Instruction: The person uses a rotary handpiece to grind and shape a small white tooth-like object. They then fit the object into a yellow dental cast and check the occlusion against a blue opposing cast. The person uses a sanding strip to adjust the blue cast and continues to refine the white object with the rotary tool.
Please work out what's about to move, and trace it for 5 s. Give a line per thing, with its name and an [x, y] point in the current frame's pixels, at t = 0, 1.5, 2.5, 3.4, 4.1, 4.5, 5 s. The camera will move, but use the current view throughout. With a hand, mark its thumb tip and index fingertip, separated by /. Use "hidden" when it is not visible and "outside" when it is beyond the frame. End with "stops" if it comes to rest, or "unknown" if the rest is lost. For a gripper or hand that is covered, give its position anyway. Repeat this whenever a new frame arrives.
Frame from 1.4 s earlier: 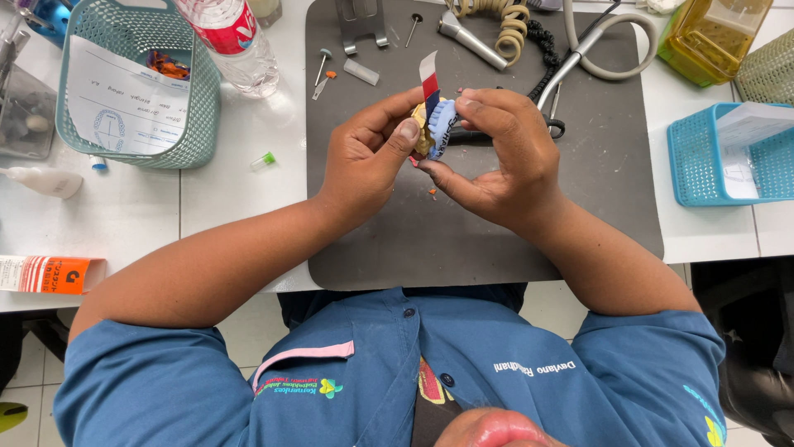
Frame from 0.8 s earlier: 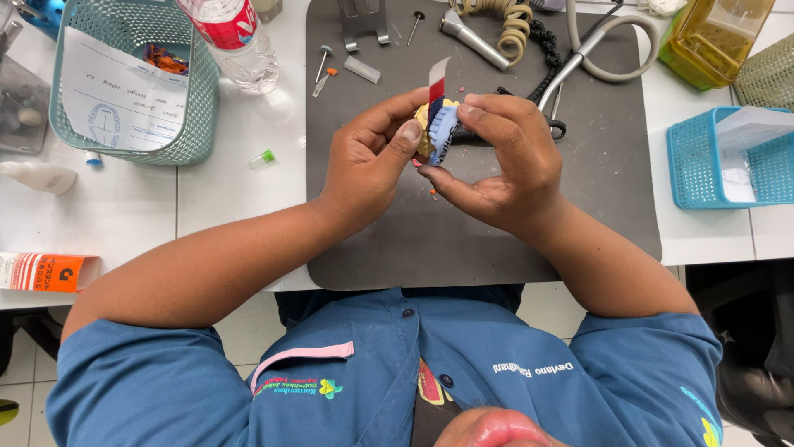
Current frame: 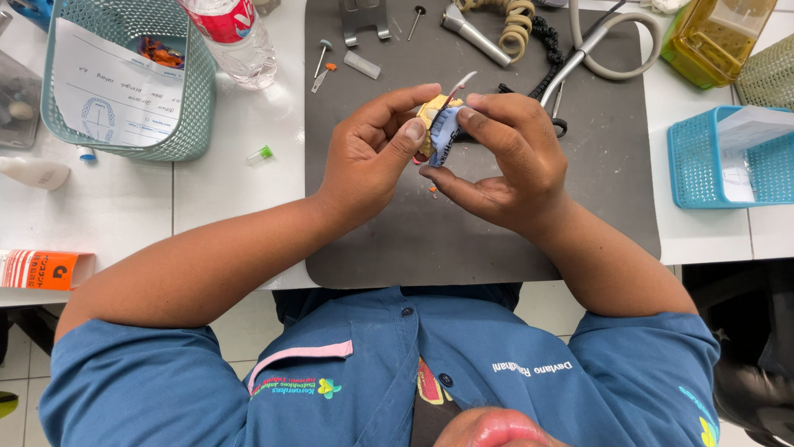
yellow dental cast: [429, 119] [428, 124] [436, 147] [435, 170] [420, 155] [428, 161] [429, 196]
blue dental cast: [444, 134] [445, 136] [440, 172] [430, 197] [420, 180] [423, 185] [411, 217]
red, blue and white paper strip: [450, 94] [453, 93] [469, 156] [471, 191] [452, 165] [445, 180] [435, 230]
small white tooth crown: hidden hidden [442, 148] [442, 174] hidden hidden [424, 198]
left hand: [419, 127]/[435, 92] [422, 135]/[438, 98] [436, 190]/[440, 124] [453, 214]/[453, 146] [426, 184]/[447, 151] [426, 196]/[443, 159] [422, 241]/[450, 185]
right hand: [425, 167]/[463, 117] [426, 178]/[470, 118] [454, 170]/[474, 163] [438, 193]/[467, 183] [476, 199]/[487, 152] [440, 208]/[475, 176] [438, 226]/[464, 213]

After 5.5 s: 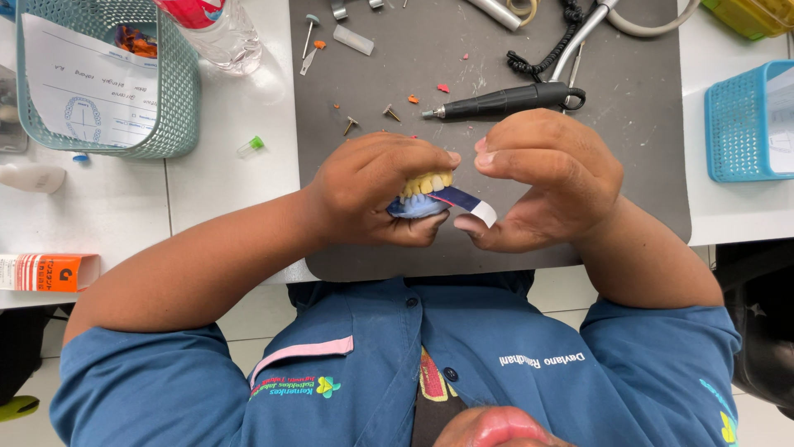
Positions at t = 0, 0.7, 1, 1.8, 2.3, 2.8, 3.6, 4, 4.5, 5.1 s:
yellow dental cast: [426, 184] [429, 175] [431, 192] [424, 213] [444, 196] [446, 197] [435, 159] [430, 161] [422, 151] [414, 122]
blue dental cast: [417, 206] [412, 200] [408, 213] [404, 232] [434, 228] [434, 228] [423, 182] [423, 185] [418, 173] [426, 136]
red, blue and white paper strip: [465, 204] [437, 194] [438, 214] [440, 241] [413, 253] [412, 252] [464, 181] [453, 172] [488, 154] [452, 93]
small white tooth crown: [438, 183] [416, 175] [418, 191] hidden hidden hidden [445, 160] [444, 158] hidden hidden
left hand: [442, 215]/[446, 163] [428, 214]/[447, 161] [431, 227]/[453, 183] [436, 252]/[455, 198] [430, 217]/[457, 215] [432, 218]/[455, 215] [438, 186]/[453, 131] [441, 189]/[450, 136] [441, 176]/[440, 130] [447, 147]/[443, 104]
right hand: [455, 212]/[487, 162] [442, 198]/[469, 188] [443, 208]/[470, 200] [444, 221]/[462, 213] [441, 214]/[449, 213] [442, 211]/[452, 218] [455, 178]/[469, 162] [457, 169]/[466, 159] [514, 148]/[522, 146] [458, 147]/[480, 88]

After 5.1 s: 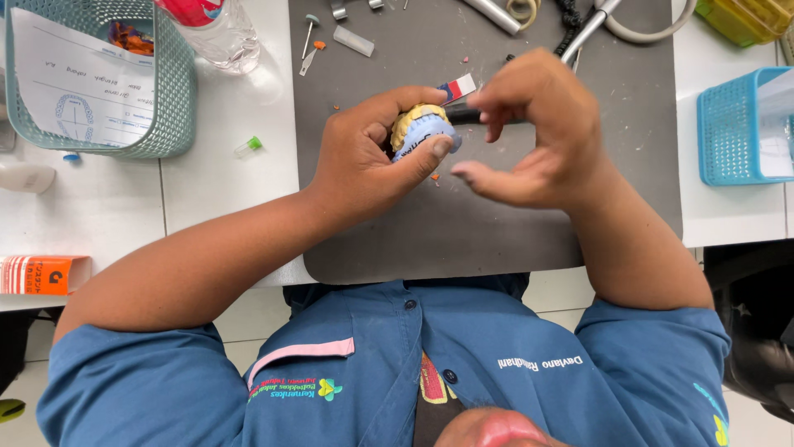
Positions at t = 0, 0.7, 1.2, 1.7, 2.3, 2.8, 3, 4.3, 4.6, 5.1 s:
yellow dental cast: [414, 120] [428, 121] [437, 133] [436, 152] [434, 183] [421, 185] stops
blue dental cast: [427, 134] [499, 43] [458, 50] stops
small white tooth crown: hidden [421, 99] [433, 113] [442, 127] [476, 110] [458, 139] [454, 143] [428, 140] [424, 141] [423, 147]
black rotary handpiece: [478, 114] [478, 114] [478, 114] [478, 114] [478, 114] [478, 114] [478, 114] [473, 108] [478, 78] [503, 87]
left hand: [448, 146]/[444, 102] [404, 100]/[444, 81] [415, 110]/[454, 87] [433, 132]/[453, 86] [431, 174]/[430, 159] [445, 143]/[450, 136] [446, 148]/[450, 144] [426, 156]/[425, 138] [421, 161]/[421, 139] [419, 166]/[421, 142]
right hand: [459, 145]/[482, 86] [505, 54]/[512, 33] [467, 84]/[467, 63] [446, 136]/[454, 118] [478, 119]/[488, 108] [470, 145]/[472, 133] [469, 146]/[471, 138] [482, 121]/[477, 91] [487, 94]/[479, 66] [513, 96]/[493, 84]

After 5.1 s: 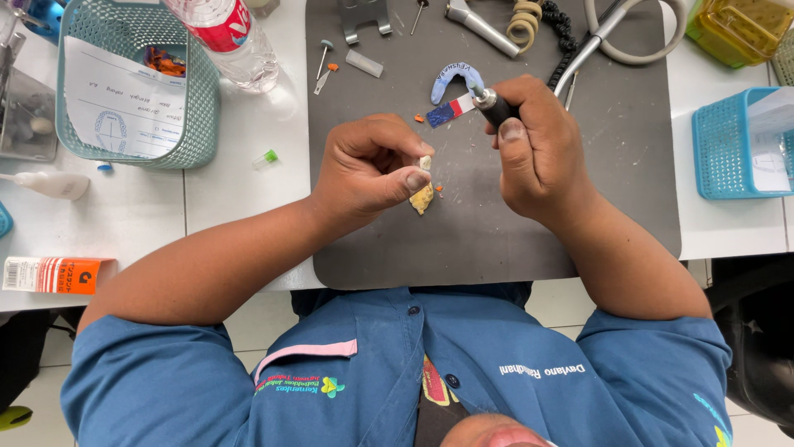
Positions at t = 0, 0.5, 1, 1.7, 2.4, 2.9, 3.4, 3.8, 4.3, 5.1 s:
small white tooth crown: [426, 163] [422, 161] [423, 158] [437, 161] [443, 171] [446, 176] stops
black rotary handpiece: [496, 109] [511, 112] [505, 112] [502, 157] [498, 164] [491, 165] stops
left hand: [422, 180]/[424, 159] [420, 175]/[422, 155] [420, 172]/[422, 156] [434, 180]/[433, 160] [438, 185]/[440, 170] [439, 189]/[444, 173] [445, 192]/[447, 173] stops
right hand: [510, 117]/[491, 107] [524, 117]/[503, 106] [511, 122]/[499, 111] [450, 195]/[494, 161] [435, 200]/[500, 166] stops

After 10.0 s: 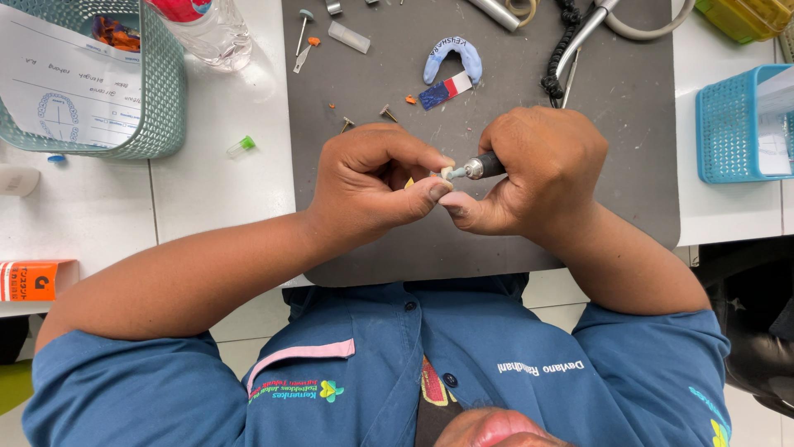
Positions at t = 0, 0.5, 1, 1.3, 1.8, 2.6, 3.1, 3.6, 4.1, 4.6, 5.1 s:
small white tooth crown: [447, 174] [446, 173] [447, 173] [446, 172] [444, 173] [453, 195] [451, 187] [451, 190] stops
black rotary handpiece: [488, 165] [487, 165] [488, 166] [488, 164] [513, 160] [514, 220] [521, 212] [499, 174] stops
left hand: [442, 189]/[442, 168] [441, 187]/[442, 170] [442, 189]/[442, 168] [442, 189]/[442, 170] [436, 183]/[440, 175] [443, 203]/[451, 192] [438, 194]/[447, 188] [442, 201]/[448, 190] [442, 200]/[446, 193] stops
right hand: [433, 194]/[500, 161] [432, 193]/[500, 162] [432, 193]/[500, 161] [432, 194]/[500, 162] [450, 188]/[499, 147] [457, 200]/[461, 180] [464, 205]/[482, 174] [439, 208]/[510, 168] stops

